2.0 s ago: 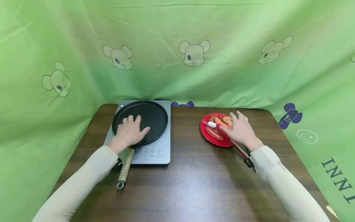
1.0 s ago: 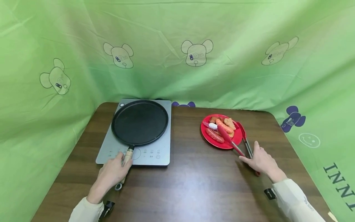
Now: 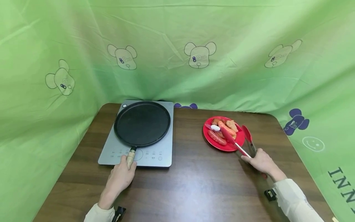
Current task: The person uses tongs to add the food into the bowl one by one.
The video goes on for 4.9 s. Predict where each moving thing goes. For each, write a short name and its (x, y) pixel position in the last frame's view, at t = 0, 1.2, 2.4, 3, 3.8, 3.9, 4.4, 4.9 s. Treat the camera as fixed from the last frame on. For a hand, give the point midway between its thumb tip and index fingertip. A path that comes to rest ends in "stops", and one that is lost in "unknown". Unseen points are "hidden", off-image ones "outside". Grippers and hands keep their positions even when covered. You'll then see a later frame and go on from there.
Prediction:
red and steel tongs: (243, 146) (243, 138) (241, 139) (245, 140) (238, 138) (234, 137) (208, 137) (186, 137)
orange sausage: (226, 127) (226, 127) (225, 128) (229, 123) (223, 117) (219, 116) (189, 116) (166, 118)
right hand: (253, 159) (256, 149) (254, 150) (256, 148) (247, 147) (243, 147) (216, 147) (194, 146)

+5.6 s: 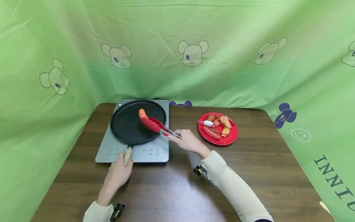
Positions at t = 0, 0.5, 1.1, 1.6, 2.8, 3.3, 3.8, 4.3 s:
red and steel tongs: (165, 130) (154, 129) (146, 130) (142, 135) (154, 130) (187, 121) (214, 120) (231, 126)
orange sausage: (145, 117) (134, 116) (128, 120) (124, 126) stops
right hand: (174, 140) (164, 138) (155, 139) (150, 144) (162, 139) (196, 131) (223, 128) (241, 134)

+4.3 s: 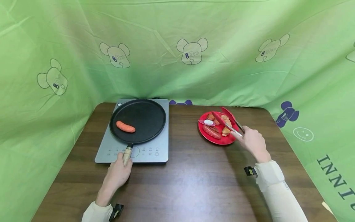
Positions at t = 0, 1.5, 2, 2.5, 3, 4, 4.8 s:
red and steel tongs: (232, 125) (238, 131) (239, 130) (240, 127) (237, 125) (204, 119) (182, 121)
breaded chicken drumstick: (226, 121) (226, 119) (228, 116) (228, 110) (222, 107) (188, 101) (164, 104)
right hand: (241, 134) (247, 140) (249, 137) (249, 134) (244, 132) (209, 128) (188, 129)

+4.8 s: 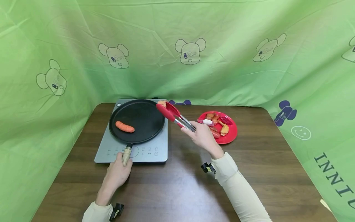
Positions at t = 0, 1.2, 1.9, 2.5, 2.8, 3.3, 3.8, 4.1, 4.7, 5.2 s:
red and steel tongs: (181, 121) (165, 126) (164, 118) (159, 113) (156, 112) (154, 114) (154, 113) (158, 113) (185, 113) (204, 115)
breaded chicken drumstick: (163, 104) (146, 114) (148, 109) (143, 106) (142, 106) (141, 107) (140, 110) stops
right hand: (187, 128) (172, 132) (172, 124) (168, 121) (166, 120) (163, 120) (163, 120) (167, 119) (194, 122) (212, 122)

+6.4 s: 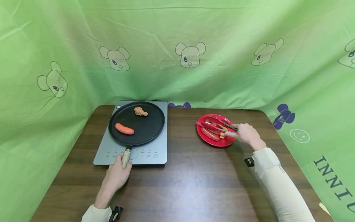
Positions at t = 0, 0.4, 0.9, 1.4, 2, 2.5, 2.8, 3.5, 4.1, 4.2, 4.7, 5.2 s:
red and steel tongs: (222, 128) (223, 128) (224, 129) (226, 129) (231, 128) (227, 130) (220, 132) (200, 128) (187, 128) (185, 129) (177, 128) (169, 126)
purple and white food piece: (206, 124) (206, 124) (205, 124) (206, 121) (209, 116) (206, 116) (199, 115) (179, 113) (165, 112) (162, 112) (153, 111) (145, 112)
right hand: (232, 130) (233, 131) (234, 133) (235, 132) (239, 134) (233, 137) (227, 138) (206, 137) (193, 136) (191, 136) (182, 134) (175, 132)

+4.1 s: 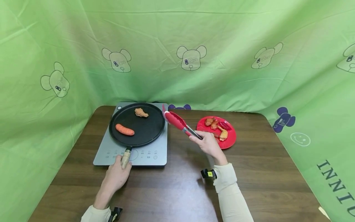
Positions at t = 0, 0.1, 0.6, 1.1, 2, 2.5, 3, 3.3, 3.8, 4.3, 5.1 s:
red and steel tongs: (187, 130) (185, 130) (177, 129) (169, 127) (158, 125) (155, 125) (152, 125) (150, 125) (147, 125) (146, 126) (168, 123)
purple and white food piece: (166, 113) (163, 114) (154, 113) (146, 113) (135, 116) (134, 117) (131, 117) (129, 117) (127, 118) (126, 120) (127, 122)
right hand: (193, 138) (191, 137) (183, 136) (176, 133) (165, 130) (163, 130) (159, 130) (157, 130) (154, 131) (154, 132) (176, 130)

